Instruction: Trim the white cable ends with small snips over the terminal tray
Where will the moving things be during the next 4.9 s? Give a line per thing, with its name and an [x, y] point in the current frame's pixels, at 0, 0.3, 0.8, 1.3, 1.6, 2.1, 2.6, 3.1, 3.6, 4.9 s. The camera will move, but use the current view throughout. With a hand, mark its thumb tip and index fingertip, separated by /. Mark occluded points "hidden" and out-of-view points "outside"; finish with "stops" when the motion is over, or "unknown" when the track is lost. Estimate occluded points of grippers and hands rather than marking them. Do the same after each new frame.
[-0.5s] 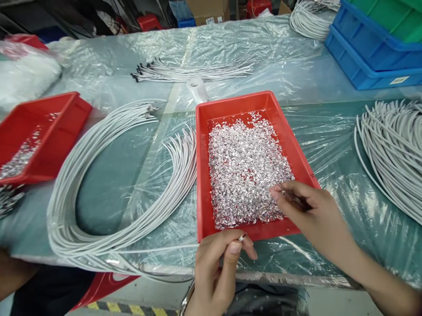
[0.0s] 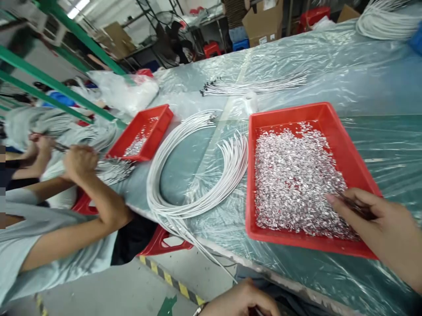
small dark metal snips: [356, 207] [357, 208] [357, 209] [359, 209] [357, 207] [357, 207] [373, 218] [393, 243] [358, 231] [347, 231]
single white cable: hidden hidden hidden hidden hidden [194, 217] [210, 243] [231, 236] [233, 225] [241, 219]
left hand: outside [245, 252]/[245, 245] [221, 254]/[231, 255] [236, 199]/[234, 193] [237, 196]/[233, 193] [227, 187]/[235, 194] [321, 239]/[332, 250] [341, 234]/[351, 243] [329, 226]/[328, 246] [315, 223]/[309, 253]

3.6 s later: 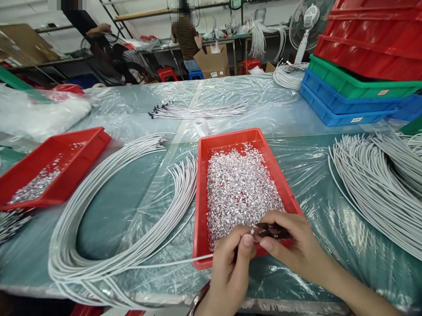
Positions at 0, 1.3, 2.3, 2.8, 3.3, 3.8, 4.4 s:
small dark metal snips: [272, 232] [266, 233] [277, 237] [276, 239] [277, 241] [279, 240] [287, 240]
single white cable: [162, 264] [172, 253] [181, 249] [181, 249] [183, 249] [181, 250] [182, 254]
left hand: [250, 234]/[256, 252] [244, 235]/[244, 265] [253, 243]/[259, 264] [255, 247]/[263, 250] [256, 251]/[267, 246] [254, 247]/[261, 251] [259, 240]/[267, 273]
right hand: [258, 241]/[264, 240] [252, 244]/[259, 244] [260, 249]/[265, 250] [259, 251]/[267, 250] [256, 249]/[271, 256] [263, 244]/[269, 251] [269, 248]/[258, 241]

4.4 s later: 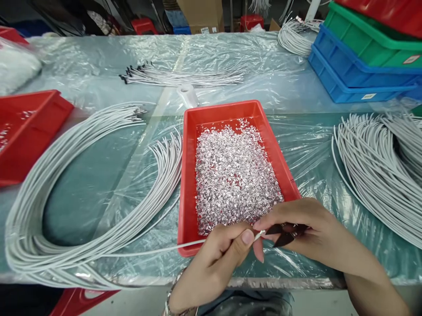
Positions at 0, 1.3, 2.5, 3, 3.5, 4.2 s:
small dark metal snips: [288, 233] [295, 242] [286, 244] [284, 242] [282, 242] [290, 221]
single white cable: [155, 251] [158, 250] [168, 246] [170, 244] [169, 245] [154, 250]
left hand: [253, 231]/[261, 266] [267, 245]/[269, 271] [271, 261]/[272, 275] [273, 262]/[268, 280] [271, 262]/[274, 272] [247, 227]/[250, 251]
right hand: [265, 240]/[253, 233] [283, 248]/[276, 253] [278, 248]/[282, 256] [275, 248]/[284, 257] [273, 246]/[283, 255] [257, 223]/[260, 226]

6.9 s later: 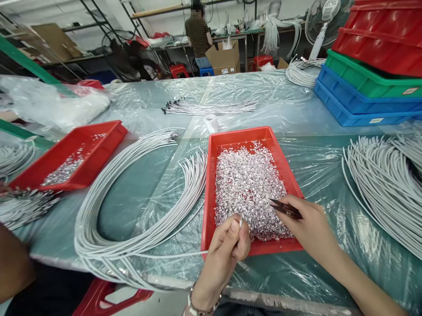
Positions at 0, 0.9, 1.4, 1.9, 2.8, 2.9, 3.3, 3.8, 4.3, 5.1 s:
small dark metal snips: [287, 209] [292, 205] [296, 203] [311, 184] [271, 228] [266, 228] [251, 231] [247, 232] [241, 232] [239, 233]
single white cable: [168, 255] [156, 289] hidden hidden hidden hidden hidden hidden hidden hidden
single white cable: hidden hidden hidden [136, 248] [155, 251] [155, 249] [158, 244] [162, 238] [164, 235] [167, 233]
left hand: [239, 218]/[240, 242] [212, 276]/[213, 267] [201, 228]/[204, 224] [189, 202]/[194, 199] [228, 229]/[235, 236] [229, 230]/[235, 237] [230, 233]/[233, 235] [229, 234]/[232, 233] [228, 236]/[229, 240] [228, 237]/[230, 242]

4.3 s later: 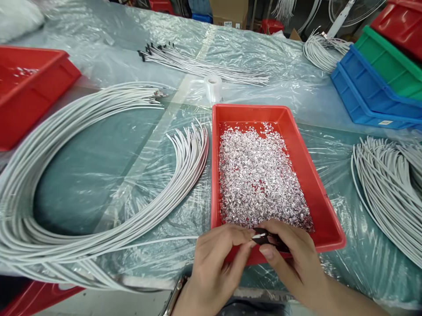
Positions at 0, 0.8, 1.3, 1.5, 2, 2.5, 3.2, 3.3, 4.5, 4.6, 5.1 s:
small dark metal snips: [269, 239] [267, 240] [267, 240] [268, 238] [272, 240] [299, 269] [277, 297] [281, 297] [287, 310] [297, 306] [292, 234]
single white cable: [155, 241] [159, 237] [163, 236] [166, 234] [163, 238] [153, 243] [146, 249] [148, 248] [147, 252] stops
left hand: [247, 240]/[252, 248] [246, 240]/[250, 248] [248, 241]/[253, 255] [245, 240]/[254, 252] [240, 241]/[250, 242] [242, 237]/[247, 236] [251, 246]/[254, 250] [251, 247]/[254, 250] [254, 255]/[260, 263] [253, 253]/[258, 261] [253, 249]/[257, 251]
right hand: [263, 250]/[258, 238] [261, 250]/[255, 239] [258, 249]/[252, 239] [258, 247]/[252, 230] [263, 245]/[256, 226] [267, 255]/[272, 236] [283, 271]/[260, 248] [282, 266]/[259, 246] [279, 273]/[263, 260] [277, 265]/[267, 264] [263, 249]/[264, 253]

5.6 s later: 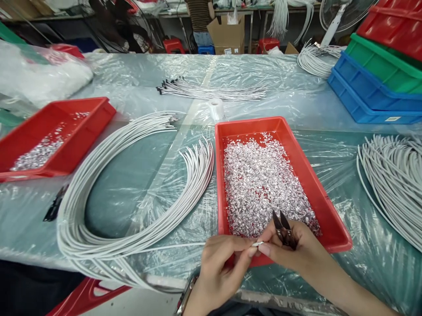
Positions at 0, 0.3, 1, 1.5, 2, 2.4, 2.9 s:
single white cable: [168, 246] [168, 249] [171, 249] [174, 251] [175, 251] stops
left hand: [251, 247]/[255, 250] [252, 245]/[255, 249] [250, 245]/[254, 251] [250, 245]/[255, 250] [249, 243]/[253, 252] [248, 243]/[253, 255] [245, 242]/[250, 259]
right hand: [258, 245]/[263, 253] [258, 245]/[263, 250] [259, 244]/[266, 246] [260, 244]/[267, 245] [260, 243]/[270, 248] stops

